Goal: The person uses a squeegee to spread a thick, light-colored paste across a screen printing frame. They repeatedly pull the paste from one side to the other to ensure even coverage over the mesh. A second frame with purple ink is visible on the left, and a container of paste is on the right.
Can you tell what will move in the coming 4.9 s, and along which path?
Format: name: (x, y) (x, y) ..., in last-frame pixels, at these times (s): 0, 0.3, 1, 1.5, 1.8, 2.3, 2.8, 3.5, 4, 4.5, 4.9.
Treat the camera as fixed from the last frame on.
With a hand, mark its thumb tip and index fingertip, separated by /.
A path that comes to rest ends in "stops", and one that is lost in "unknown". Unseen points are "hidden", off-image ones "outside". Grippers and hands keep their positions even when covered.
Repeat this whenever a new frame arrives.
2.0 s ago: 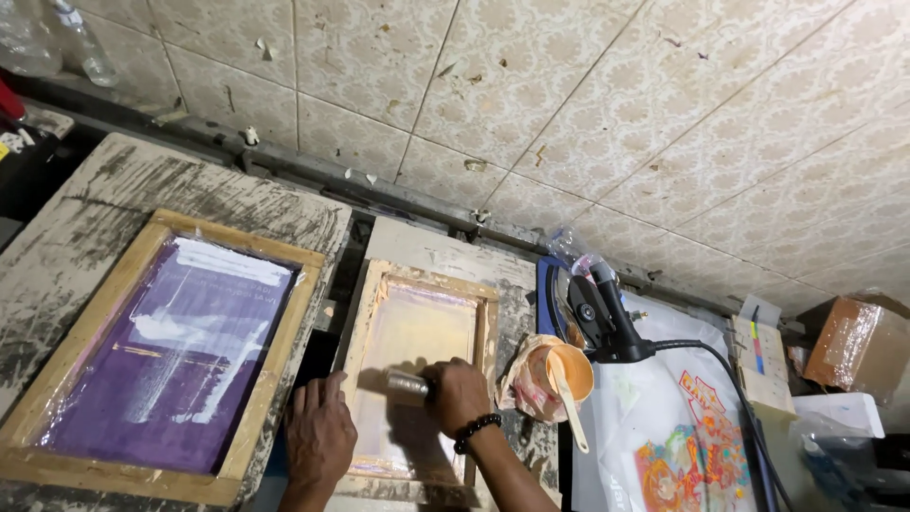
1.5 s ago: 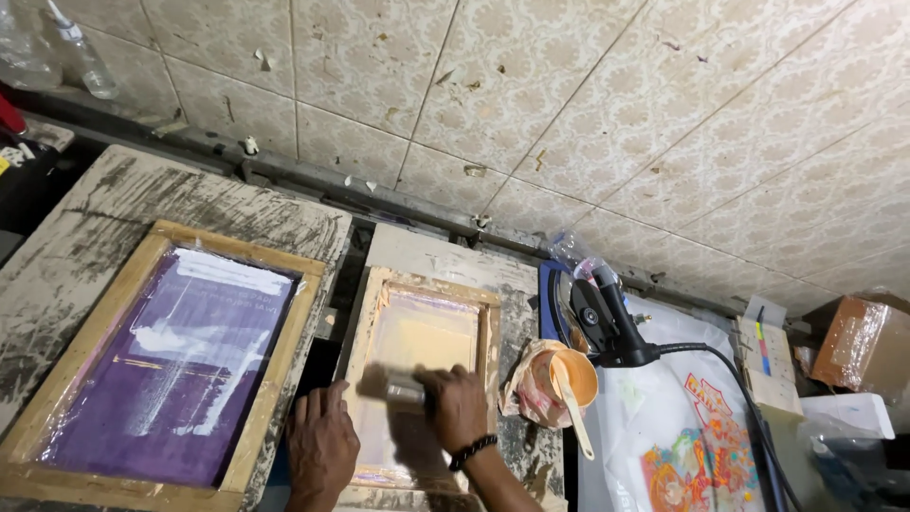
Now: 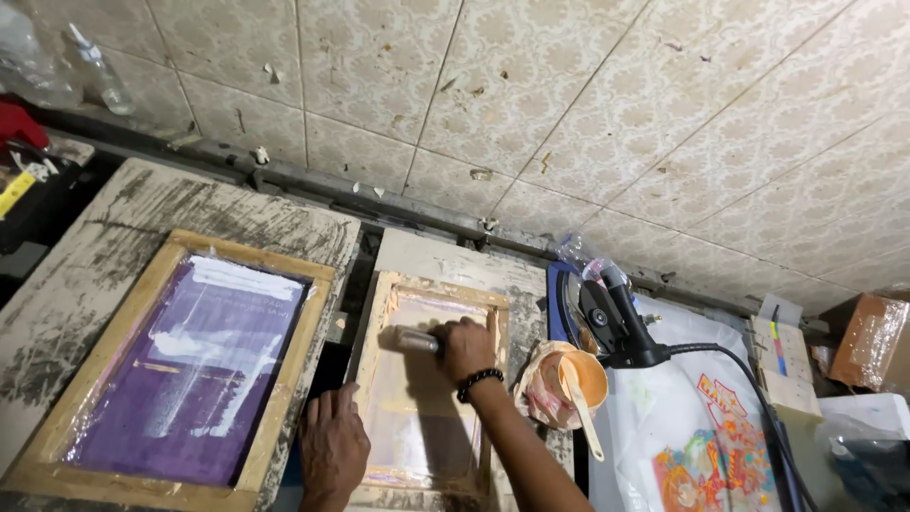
black-handled squeegee: (432, 343) (424, 425) (440, 338) (415, 397) (415, 381) (434, 320) (412, 424) (472, 406) (436, 421) (426, 413) (416, 394)
wooden paste spatula: (583, 410) (583, 410) (583, 410) (583, 410) (583, 410) (583, 410) (583, 410) (583, 410) (583, 410) (586, 412) (617, 427)
left hand: (353, 413)/(358, 392) (351, 409)/(356, 389) (351, 410)/(356, 389) (348, 414)/(354, 391) (353, 412)/(358, 390) (354, 409)/(359, 388) (350, 419)/(357, 390) (356, 412)/(359, 398) (415, 451)/(417, 433) (401, 402)/(377, 384) (400, 375)/(370, 359)
right hand: (438, 344)/(432, 340) (419, 414)/(416, 410) (444, 332)/(438, 335) (422, 384)/(419, 389) (423, 386)/(415, 362) (433, 323)/(438, 321) (413, 408)/(419, 414) (465, 395)/(486, 391) (432, 449)/(434, 452) (582, 433)/(612, 429) (652, 463)/(646, 462)

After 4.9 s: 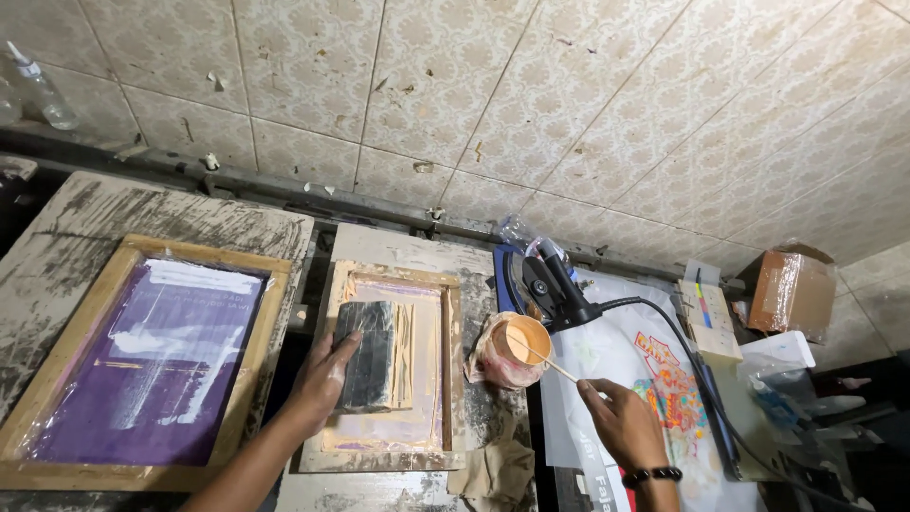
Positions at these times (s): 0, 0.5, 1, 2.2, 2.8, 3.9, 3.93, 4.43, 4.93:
black-handled squeegee: (374, 357) (388, 355) (380, 362) (369, 407) (336, 415) (343, 404) (346, 404) (368, 411) (363, 443)
wooden paste spatula: (552, 366) (470, 420) (458, 423) (469, 351) (407, 338) (442, 403) (438, 422) (415, 467) (438, 414)
left hand: (356, 337)/(330, 332) (370, 334)/(340, 316) (353, 343)/(332, 321) (340, 407)/(338, 370) (308, 403)/(292, 386) (322, 394)/(335, 382) (325, 394)/(337, 382) (329, 405)/(350, 389) (350, 420)/(365, 406)
right hand: (580, 388)/(578, 393) (509, 435)/(496, 433) (496, 433)/(485, 428) (489, 370)/(486, 365) (425, 380)/(424, 358) (494, 438)/(485, 442) (492, 451)/(480, 452) (471, 480)/(492, 499) (489, 439)/(496, 455)

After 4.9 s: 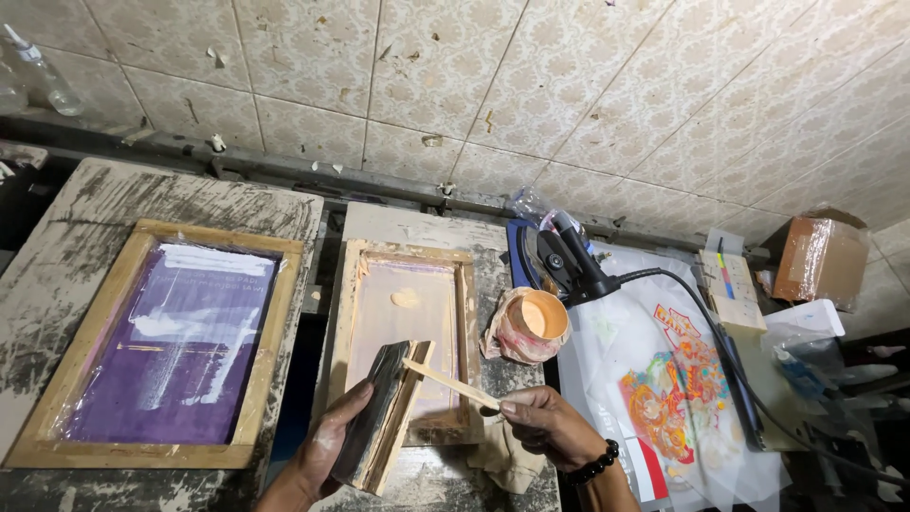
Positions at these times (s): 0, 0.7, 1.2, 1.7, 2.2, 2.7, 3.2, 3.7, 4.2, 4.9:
black-handled squeegee: (380, 415) (348, 429) (331, 428) (344, 408) (377, 399) (381, 397) (379, 392) (451, 396) (480, 325) (406, 265)
wooden paste spatula: (452, 385) (434, 337) (398, 342) (511, 345) (541, 329) (550, 336) stops
left hand: (366, 394)/(380, 380) (321, 424)/(335, 405) (299, 419)/(314, 400) (308, 462)/(322, 393) (347, 386)/(326, 376) (371, 399)/(424, 399) (376, 392)/(419, 395) (417, 410)/(404, 408) (362, 392)/(349, 379) (359, 378)/(342, 341)
right hand: (504, 408)/(512, 424) (459, 366)/(460, 356) (437, 394)/(422, 356) (525, 409)/(529, 370) (551, 340)/(556, 335) (509, 392)/(515, 369) (480, 414)/(480, 393) (431, 433)/(484, 408) (480, 327)/(484, 322) (408, 264)/(402, 262)

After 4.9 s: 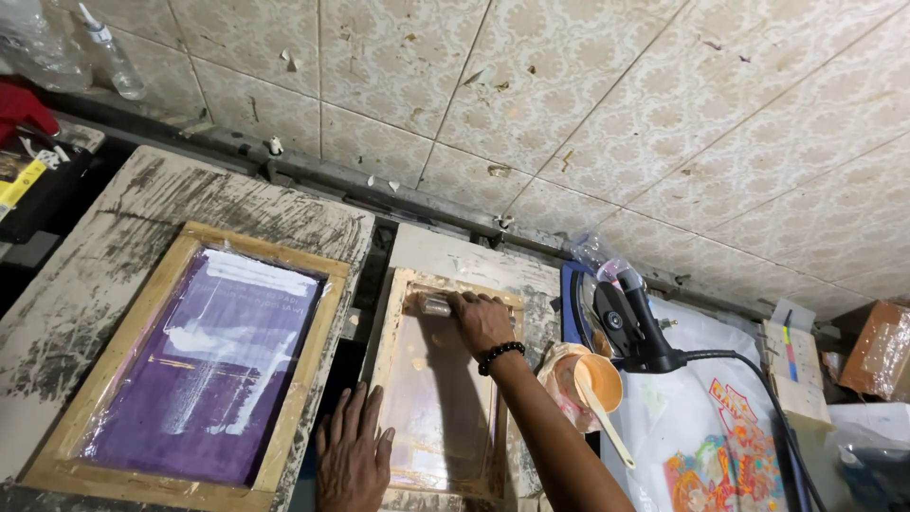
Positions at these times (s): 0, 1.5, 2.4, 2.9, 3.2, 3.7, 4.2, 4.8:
black-handled squeegee: (454, 307) (448, 352) (457, 323) (455, 368) (442, 395) (449, 354) (448, 351) (454, 318)
right hand: (457, 308)/(450, 303) (457, 342)/(446, 337) (466, 321)/(454, 315) (464, 363)/(454, 359) (448, 384)/(440, 374) (459, 349)/(454, 346) (456, 352)/(448, 342) (468, 313)/(455, 308)

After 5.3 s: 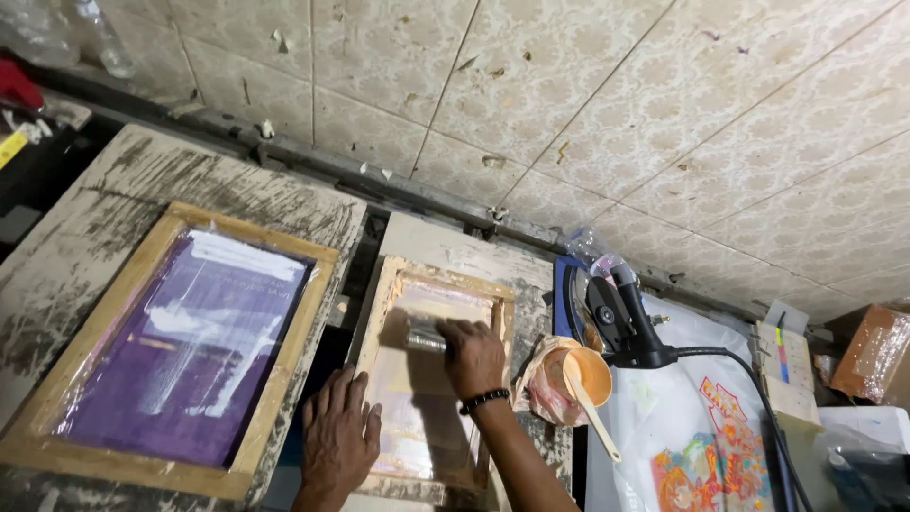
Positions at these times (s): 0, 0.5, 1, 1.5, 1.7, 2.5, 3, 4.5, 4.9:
black-handled squeegee: (441, 337) (446, 324) (423, 401) (421, 409) (443, 317) (428, 348) (436, 310) (420, 390) (426, 337)
right hand: (445, 339)/(435, 329) (454, 322)/(439, 312) (438, 392)/(422, 388) (428, 395)/(420, 384) (453, 312)/(438, 304) (430, 352)/(427, 339) (450, 304)/(435, 299) (429, 376)/(418, 374) (432, 336)/(426, 321)

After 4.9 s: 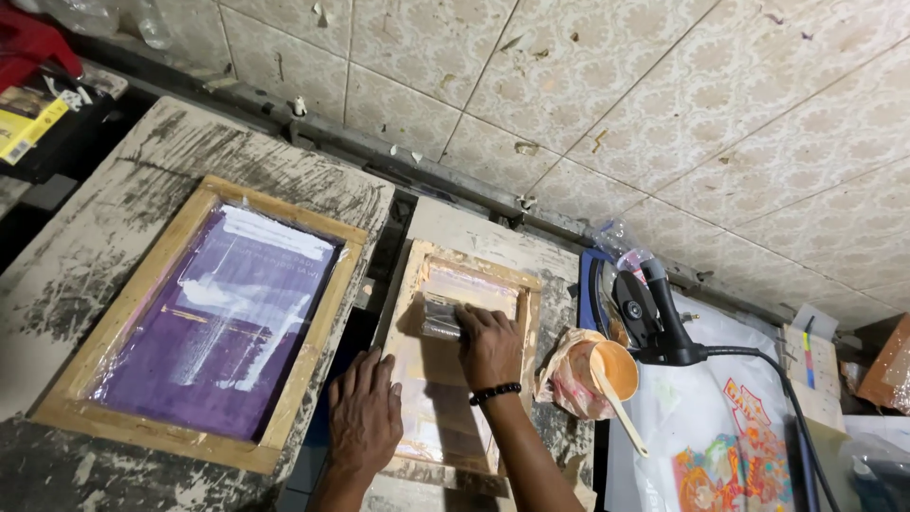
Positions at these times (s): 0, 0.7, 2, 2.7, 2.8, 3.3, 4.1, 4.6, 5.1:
black-handled squeegee: (455, 321) (451, 341) (449, 387) (471, 329) (473, 292) (441, 389) (470, 307) (449, 362) (450, 330)
right hand: (461, 321)/(456, 305) (465, 336)/(453, 332) (449, 377)/(450, 371) (481, 323)/(466, 311) (491, 293)/(473, 285) (451, 376)/(448, 371) (491, 304)/(470, 296) (458, 350)/(449, 346) (459, 352)/(455, 317)

